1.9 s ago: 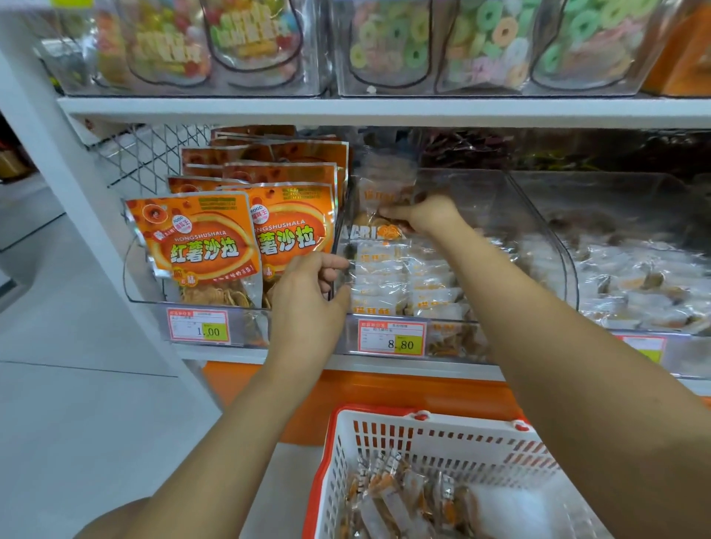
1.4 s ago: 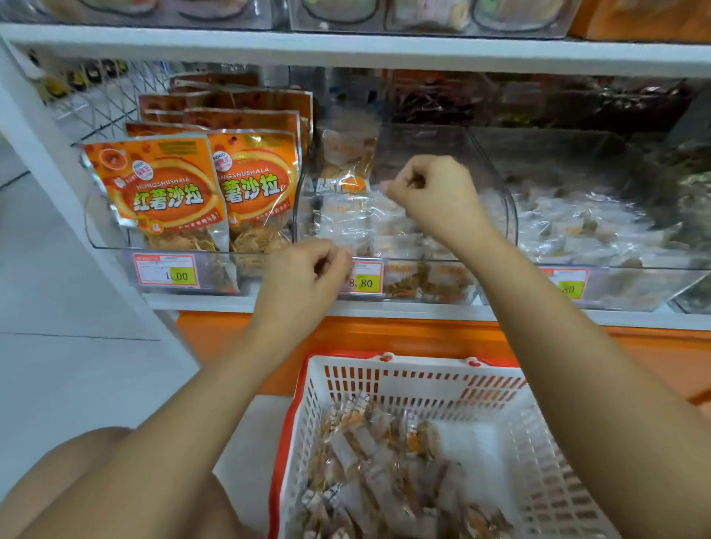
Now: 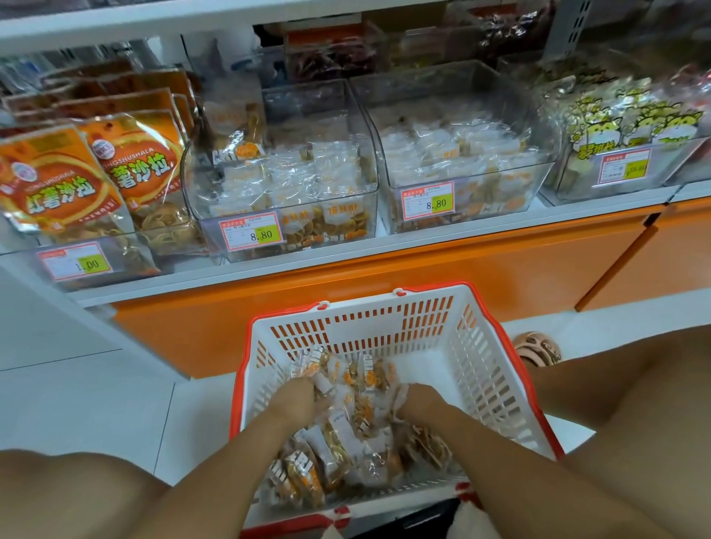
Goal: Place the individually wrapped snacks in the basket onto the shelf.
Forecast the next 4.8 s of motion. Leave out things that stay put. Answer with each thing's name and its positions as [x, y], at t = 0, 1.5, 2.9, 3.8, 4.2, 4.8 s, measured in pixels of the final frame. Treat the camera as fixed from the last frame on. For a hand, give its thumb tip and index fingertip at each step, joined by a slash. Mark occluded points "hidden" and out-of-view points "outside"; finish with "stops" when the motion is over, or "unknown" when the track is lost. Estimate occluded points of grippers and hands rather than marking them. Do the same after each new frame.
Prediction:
small clear snack packet: hidden [278, 148] [231, 139] stops
small clear snack packet: hidden hidden hidden hidden [295, 300] [234, 188]
left hand: [330, 397]/[313, 407] [245, 192]/[244, 201] [283, 291]/[267, 310] [306, 449]/[286, 438] [286, 309]/[277, 305] [218, 166]/[221, 183]
right hand: [400, 415]/[400, 415] [283, 160]/[281, 161] [292, 246]/[303, 257] [358, 410]/[365, 413] [300, 295]/[287, 305] [242, 195]/[233, 187]

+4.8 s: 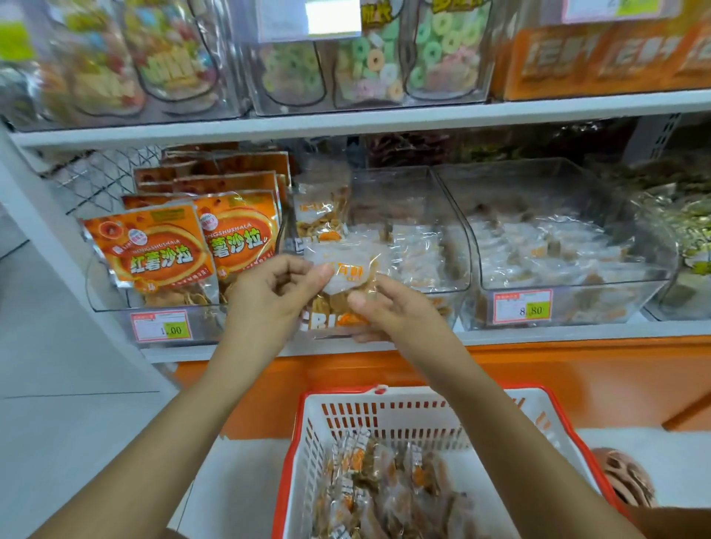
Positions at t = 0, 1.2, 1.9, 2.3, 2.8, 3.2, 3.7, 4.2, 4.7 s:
small clear snack packet: [338, 287] [318, 225] [323, 226] [323, 226] [323, 226] [323, 226] [323, 226] [323, 226] hidden
small clear snack packet: hidden hidden hidden hidden hidden [358, 491] [372, 392] [351, 269] [323, 230]
left hand: [329, 268]/[324, 279] [292, 272]/[277, 247] [282, 323]/[264, 359] [331, 491]/[312, 507] outside [354, 499]/[343, 495] [361, 444]/[359, 423] [283, 295]/[272, 284] [285, 311]/[275, 287]
right hand: [346, 296]/[335, 284] [308, 240]/[347, 223] [356, 312]/[381, 332] [405, 516]/[410, 526] outside [363, 455]/[356, 463] [381, 340]/[355, 373] [360, 283]/[368, 303] [326, 246]/[346, 240]

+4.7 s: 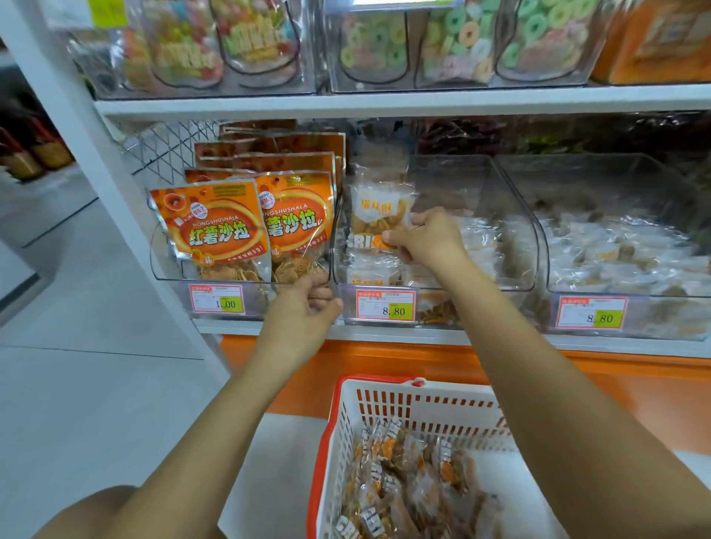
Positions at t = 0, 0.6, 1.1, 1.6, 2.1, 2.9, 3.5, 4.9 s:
small clear snack packet: hidden hidden hidden hidden [399, 464] [411, 365] [369, 222] [368, 244]
left hand: [337, 296]/[328, 271] [329, 314]/[311, 272] [332, 491]/[319, 496] [331, 500]/[323, 506] [414, 489]/[392, 474] [357, 349]/[359, 343] [338, 301]/[340, 295] [343, 361]/[345, 345]
right hand: [381, 233]/[402, 229] [389, 219]/[419, 192] [383, 433]/[390, 434] outside [402, 430]/[413, 457] [423, 388]/[426, 389] [375, 235]/[392, 238] [395, 255]/[413, 274]

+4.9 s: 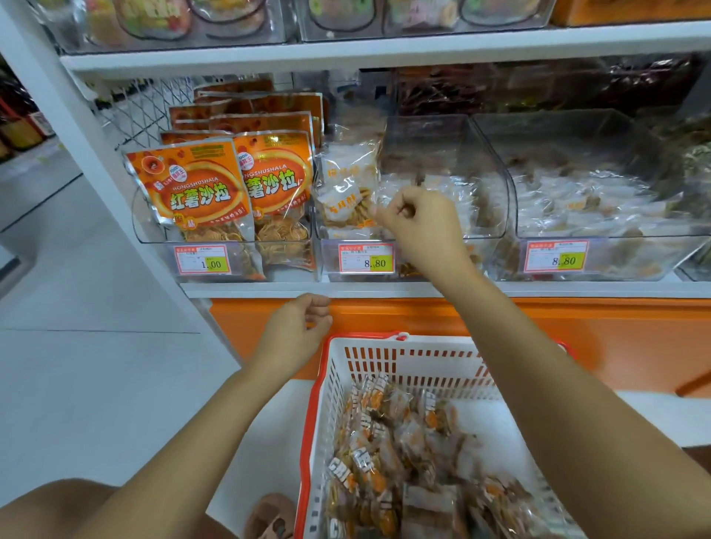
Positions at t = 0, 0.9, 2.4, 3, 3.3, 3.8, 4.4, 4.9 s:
left hand: [327, 313]/[329, 300] [336, 417]/[319, 415] [325, 249]/[323, 251] [320, 225]/[320, 214] [334, 232]/[330, 221] [339, 225]/[333, 192] [331, 325]/[315, 350] [330, 427]/[325, 391]
right hand: [372, 207]/[390, 224] [394, 462]/[389, 440] [341, 196]/[356, 183] [349, 177]/[360, 173] [341, 198]/[362, 176] [351, 177]/[366, 182] [374, 277]/[375, 291] [418, 444]/[416, 421]

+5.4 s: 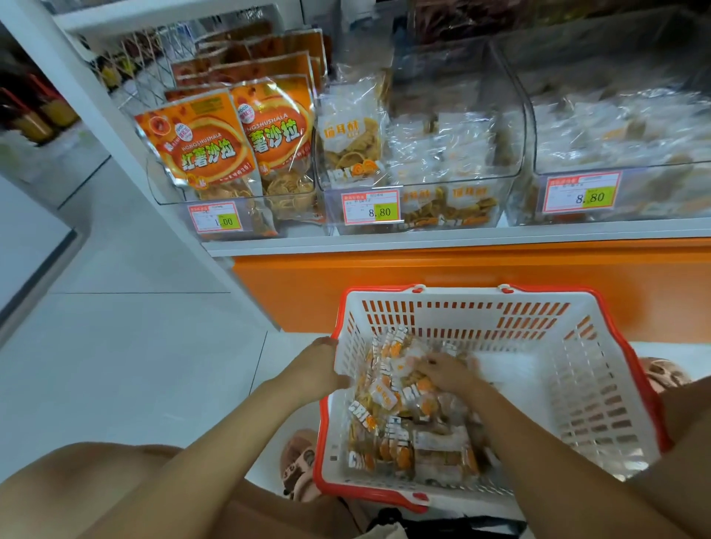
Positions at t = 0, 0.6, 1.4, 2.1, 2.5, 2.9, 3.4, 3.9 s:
small clear snack packet: [413, 372] [415, 293] [469, 82] [414, 61] stops
left hand: [356, 378]/[345, 351] [411, 338]/[413, 327] [351, 155]/[362, 152] [367, 151]/[378, 154] [369, 161]/[376, 155] [368, 208]/[356, 230] [352, 364]/[339, 377] [346, 363]/[342, 371]
right hand: [405, 359]/[413, 367] [418, 226]/[438, 287] [465, 89]/[466, 102] [415, 73]/[418, 74] [426, 68]/[427, 77] [417, 107]/[426, 128] [433, 373]/[427, 363] [446, 413]/[428, 374]

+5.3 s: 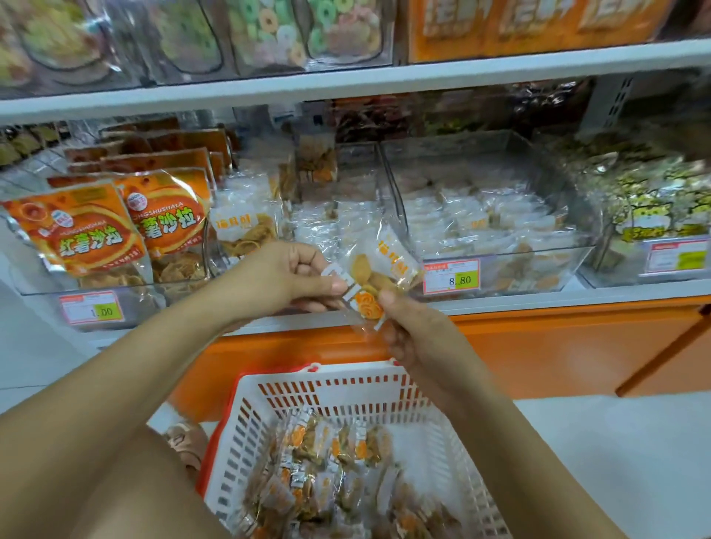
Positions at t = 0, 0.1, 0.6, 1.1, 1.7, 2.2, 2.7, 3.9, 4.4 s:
small clear snack packet: [374, 275] [368, 260] [332, 161] [321, 153] [317, 159] [305, 192] [321, 189] [314, 155] [292, 156]
left hand: [346, 291]/[339, 290] [343, 273]/[328, 275] [269, 213]/[263, 232] [290, 208]/[285, 229] [271, 230]/[248, 237] [238, 253]/[229, 261] [238, 247]/[235, 262] [279, 240]/[256, 269] [258, 292]/[227, 323]
right hand: [380, 293]/[370, 312] [367, 271]/[367, 293] [330, 174]/[344, 177] [332, 162]/[345, 158] [330, 169]/[332, 165] [319, 197]/[320, 199] [347, 199]/[358, 181] [332, 174]/[335, 170] [289, 204]/[304, 224]

